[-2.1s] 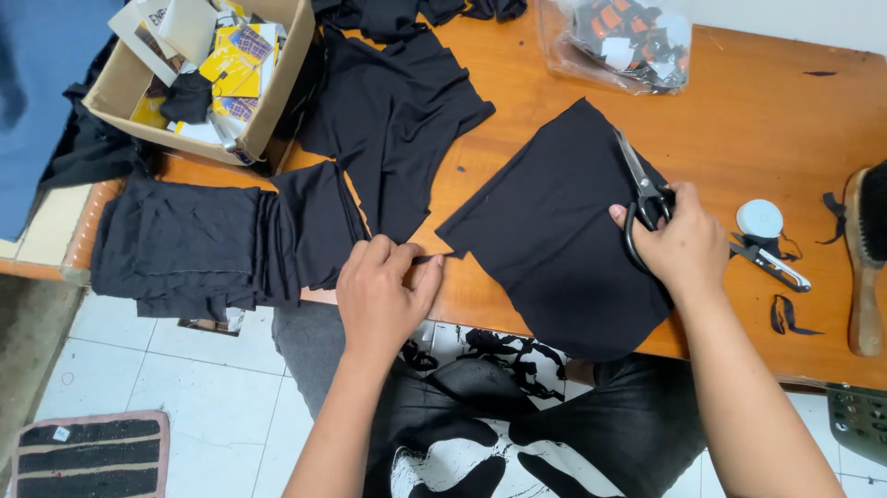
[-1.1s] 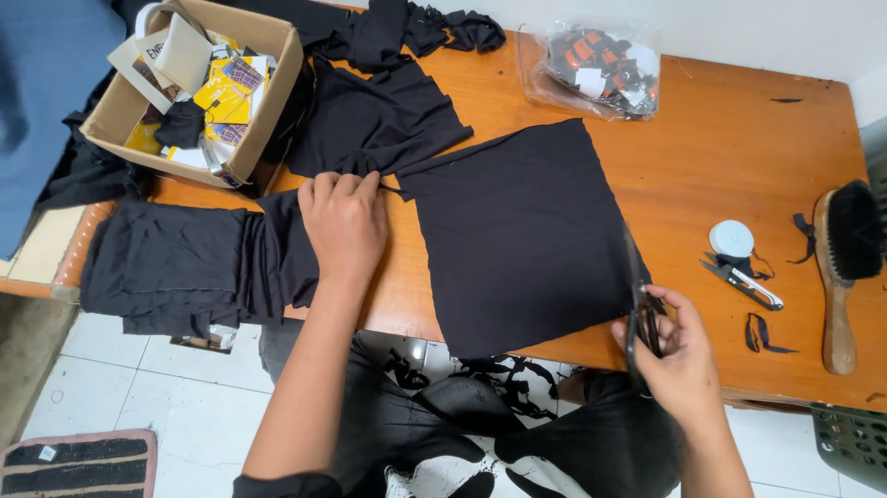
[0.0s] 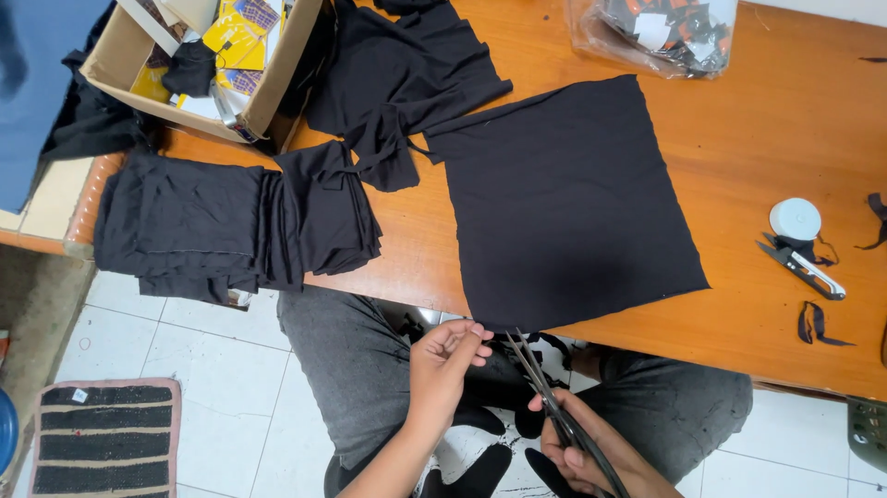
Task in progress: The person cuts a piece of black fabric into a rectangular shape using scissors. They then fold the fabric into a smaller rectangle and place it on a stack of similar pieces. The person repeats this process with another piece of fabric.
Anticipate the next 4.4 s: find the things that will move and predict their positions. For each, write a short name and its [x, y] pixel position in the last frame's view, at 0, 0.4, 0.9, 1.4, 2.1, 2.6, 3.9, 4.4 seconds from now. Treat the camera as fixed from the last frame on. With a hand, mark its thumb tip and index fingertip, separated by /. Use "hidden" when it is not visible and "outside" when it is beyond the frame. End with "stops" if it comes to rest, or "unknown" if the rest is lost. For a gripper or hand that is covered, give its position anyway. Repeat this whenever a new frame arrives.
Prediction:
large black-handled scissors: [554, 407] [540, 412] [525, 406] [523, 405] stops
left hand: [478, 329]/[484, 326] [481, 337]/[487, 333] [484, 345]/[488, 339] [483, 344]/[487, 341] [482, 347]/[487, 345] [486, 349]/[486, 347] [492, 363]/[490, 364] [495, 368]/[492, 367]
right hand: [557, 448]/[525, 410] [545, 445]/[520, 415] [517, 421]/[502, 415] [515, 412]/[490, 397] [516, 414]/[492, 401] [511, 411]/[493, 402] stops

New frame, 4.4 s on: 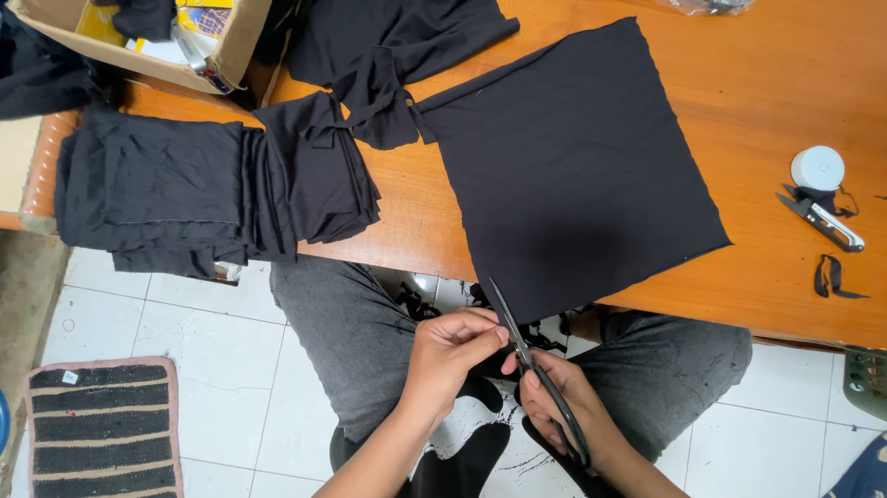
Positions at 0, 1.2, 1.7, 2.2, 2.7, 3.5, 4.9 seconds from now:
large black-handled scissors: [532, 365] [527, 358] [523, 356] [521, 352] [518, 349] [517, 339] [510, 324]
square black fabric piece: [574, 169] [567, 174] [560, 177] stops
left hand: [507, 335]/[504, 334] [506, 343]/[501, 350] [503, 344]/[500, 351] [504, 347]/[502, 352] [501, 349]/[498, 354] [495, 353]/[496, 348] [495, 361]/[488, 354]
right hand: [524, 372]/[503, 374] [517, 363]/[508, 381] [517, 360]/[505, 381] [514, 351]/[504, 377] [511, 341]/[502, 375] [516, 331]/[528, 393] [502, 317]/[514, 371]

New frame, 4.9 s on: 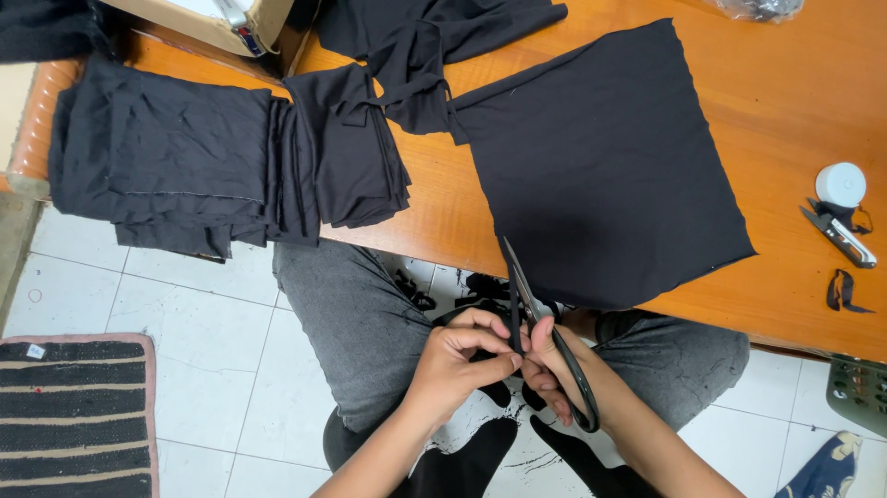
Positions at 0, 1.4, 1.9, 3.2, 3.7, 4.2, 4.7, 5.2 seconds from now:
large black-handled scissors: [542, 325] [539, 307] [540, 302] [534, 289] [529, 284] [659, 306] [733, 213] [854, 241]
square black fabric piece: [603, 172] [601, 170] [601, 170] [598, 170] [600, 169] [604, 166] [631, 155] [670, 147]
thin black fabric strip: [514, 313] [511, 308] [508, 301] [506, 299] [509, 318] [411, 325] hidden hidden
left hand: [521, 361]/[517, 354] [518, 369]/[515, 365] [517, 372]/[511, 366] [518, 376]/[512, 368] [521, 376]/[518, 370] [421, 327]/[412, 328] [513, 177]/[530, 140] [507, 120]/[517, 99]
right hand: [538, 318]/[540, 372] [539, 297]/[536, 354] [538, 289]/[522, 339] [530, 275]/[529, 332] [523, 265]/[520, 326] [635, 315]/[618, 306] [698, 224]/[750, 206] [802, 221]/[869, 212]

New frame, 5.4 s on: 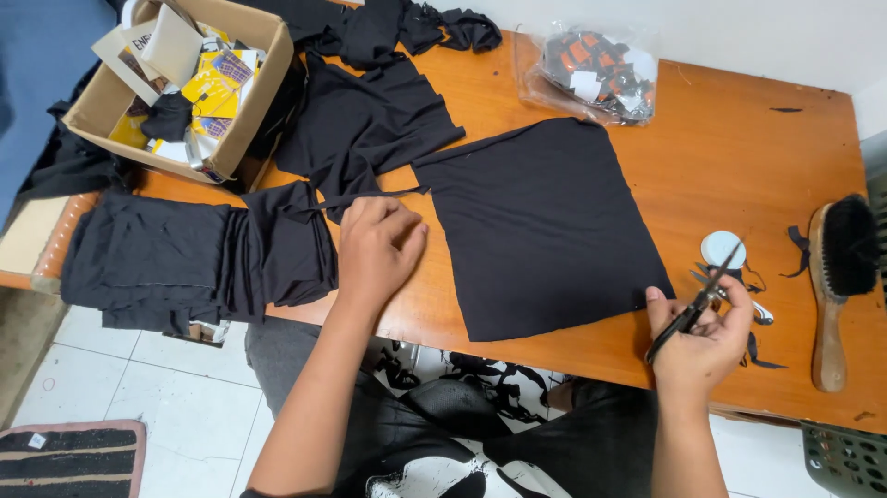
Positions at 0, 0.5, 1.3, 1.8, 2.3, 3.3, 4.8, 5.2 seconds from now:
large black-handled scissors: [700, 303] [672, 324] [501, 317] [487, 304] [475, 296] [453, 282] [444, 272] [436, 267]
square black fabric piece: [543, 230] [553, 254] [544, 241] [534, 236] [527, 235] [521, 232] stops
left hand: [420, 225]/[414, 227] [512, 385]/[512, 336] [425, 259]/[420, 255] [413, 261]/[415, 266] [412, 267]/[414, 269] [409, 270]/[411, 272] [409, 278]/[407, 283] [408, 281]/[406, 286]
right hand: [657, 291]/[715, 280] [654, 355]/[672, 301] [512, 309]/[485, 326] [496, 293]/[481, 305] [475, 282]/[464, 297] [449, 268]/[464, 319] [451, 252]/[456, 282] [443, 249]/[448, 272]

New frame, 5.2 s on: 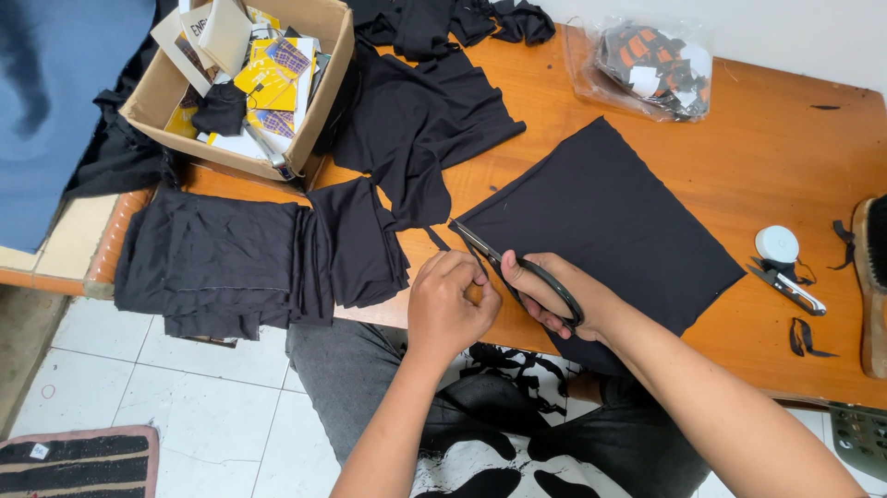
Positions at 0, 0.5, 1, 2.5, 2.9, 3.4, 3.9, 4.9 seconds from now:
large black-handled scissors: [510, 270] [506, 265] [521, 262] [803, 295] [805, 271] stops
square black fabric piece: [601, 237] [601, 239] [602, 240] [637, 253] [591, 280] [569, 305] [582, 253] [595, 288]
short black fabric trimming: [475, 257] [473, 255] [484, 288] hidden hidden hidden hidden hidden
left hand: [480, 284]/[480, 290] [484, 290]/[480, 294] [462, 284]/[453, 299] [626, 393]/[642, 324] [535, 372]/[556, 360] [458, 370]/[488, 357] [558, 301]/[560, 250] [516, 238]/[468, 252]
right hand: [520, 252]/[521, 275] [520, 247]/[516, 259] [545, 252]/[538, 254] [785, 320]/[807, 296] [678, 392]/[711, 313] [684, 381]/[669, 372] [620, 291]/[645, 232] [702, 275]/[698, 267]

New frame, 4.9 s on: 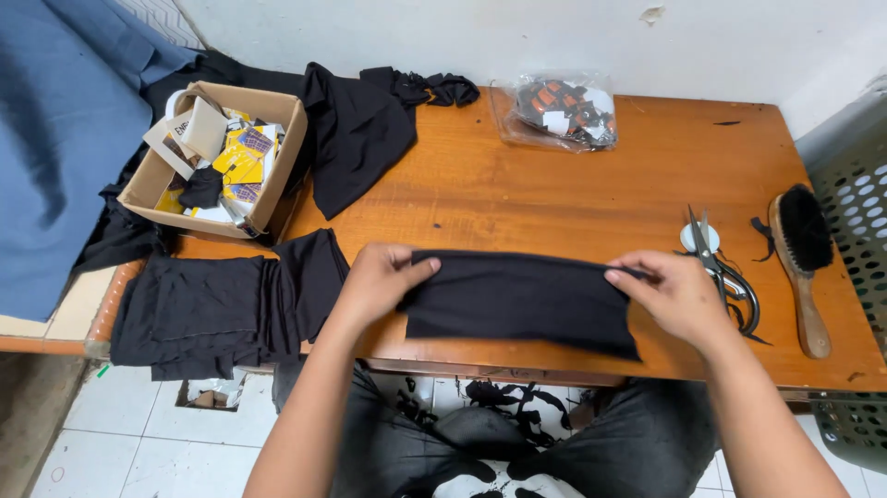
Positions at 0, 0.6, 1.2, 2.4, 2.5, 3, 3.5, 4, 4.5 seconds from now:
square black fabric piece: [520, 299] [499, 290] [497, 294] [515, 309] [514, 307] [516, 311] [489, 325] [493, 345] [513, 325]
left hand: [439, 262]/[395, 277] [402, 293]/[421, 290] [437, 312]/[442, 292] [513, 341]/[505, 288] [509, 338]/[515, 299] [505, 326]/[506, 306] [418, 342]/[445, 320] [433, 378]/[436, 319] [427, 323]/[412, 349]
right hand: [613, 276]/[612, 271] [592, 318]/[585, 308] [565, 328]/[567, 307] [565, 342]/[576, 276] [593, 335]/[598, 290] [620, 325]/[613, 320] [541, 362]/[542, 301] [583, 373]/[561, 358] [610, 321]/[614, 301]

